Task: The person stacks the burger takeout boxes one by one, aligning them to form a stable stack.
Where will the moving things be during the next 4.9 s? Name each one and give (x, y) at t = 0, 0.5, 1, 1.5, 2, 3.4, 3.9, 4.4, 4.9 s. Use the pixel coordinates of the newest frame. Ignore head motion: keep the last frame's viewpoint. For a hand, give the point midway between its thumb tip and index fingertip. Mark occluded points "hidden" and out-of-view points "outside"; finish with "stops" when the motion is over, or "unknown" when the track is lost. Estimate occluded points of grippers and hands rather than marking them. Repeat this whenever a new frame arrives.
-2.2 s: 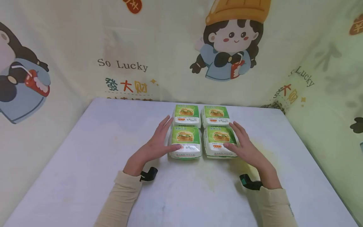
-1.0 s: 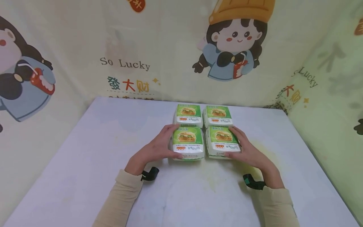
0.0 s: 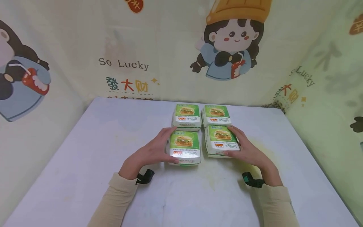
green and white burger box: (184, 147) (184, 150) (183, 150) (184, 163) stops
green and white burger box: (222, 140) (222, 141) (222, 140) (222, 139) (220, 137) (203, 135) (200, 137) (195, 140) (189, 143)

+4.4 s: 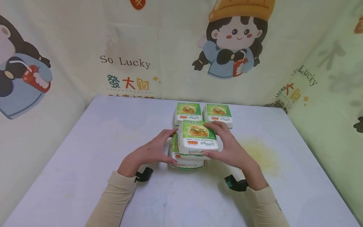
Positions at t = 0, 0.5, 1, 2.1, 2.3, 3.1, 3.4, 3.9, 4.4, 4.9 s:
green and white burger box: (197, 138) (191, 141) (190, 141) stops
left hand: (178, 146) (178, 150) (178, 149) (179, 149) (177, 148) (173, 139) stops
right hand: (203, 140) (196, 144) (195, 144) (197, 144) (196, 143) (198, 142) (198, 143) (208, 135) (222, 122) (223, 116)

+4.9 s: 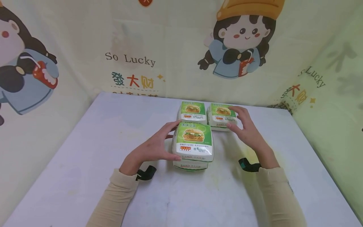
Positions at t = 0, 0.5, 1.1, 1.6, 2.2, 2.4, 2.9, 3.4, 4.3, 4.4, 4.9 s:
green and white burger box: (222, 116) (222, 116) (222, 116) (222, 116) (222, 116) (222, 116) (226, 116) (229, 115) (230, 115) (232, 116) (238, 114)
right hand: (229, 116) (230, 111) (228, 109) (226, 112) (225, 114) (226, 115) (231, 114) (233, 112) (235, 113) (238, 113) (244, 112)

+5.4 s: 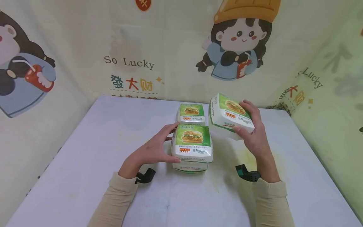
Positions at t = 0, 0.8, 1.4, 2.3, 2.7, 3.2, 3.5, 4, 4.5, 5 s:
green and white burger box: (231, 116) (220, 120) (205, 126) (196, 128) stops
right hand: (239, 114) (227, 120) (211, 128) (207, 128) (208, 128) (211, 129) stops

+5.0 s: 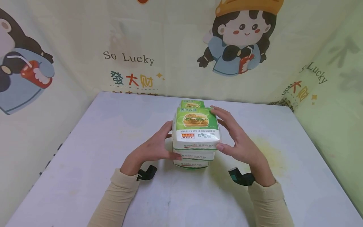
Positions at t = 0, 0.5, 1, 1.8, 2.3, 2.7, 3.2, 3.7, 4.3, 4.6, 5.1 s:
green and white burger box: (192, 103) (192, 103) (192, 103) (192, 103) (192, 103) (192, 103) (192, 103) (192, 103) (190, 103) (193, 103) (200, 100)
left hand: (182, 141) (182, 140) (180, 139) (174, 129) (179, 128) stops
right hand: (213, 127) (213, 129) (214, 128) (230, 110) (223, 103) (216, 104) (206, 107) (204, 110) (202, 110) (203, 108) (211, 101)

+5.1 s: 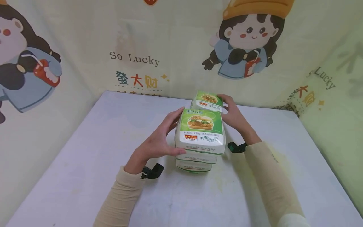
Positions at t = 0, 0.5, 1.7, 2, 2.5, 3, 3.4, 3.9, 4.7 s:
green and white burger box: (207, 103) (217, 95) (224, 86) (219, 92) (210, 102) (206, 110) (203, 110) (212, 112) (209, 112)
right hand: (216, 103) (226, 91) (234, 81) (230, 87) (221, 97) (216, 105) (216, 109) (222, 111) (221, 112)

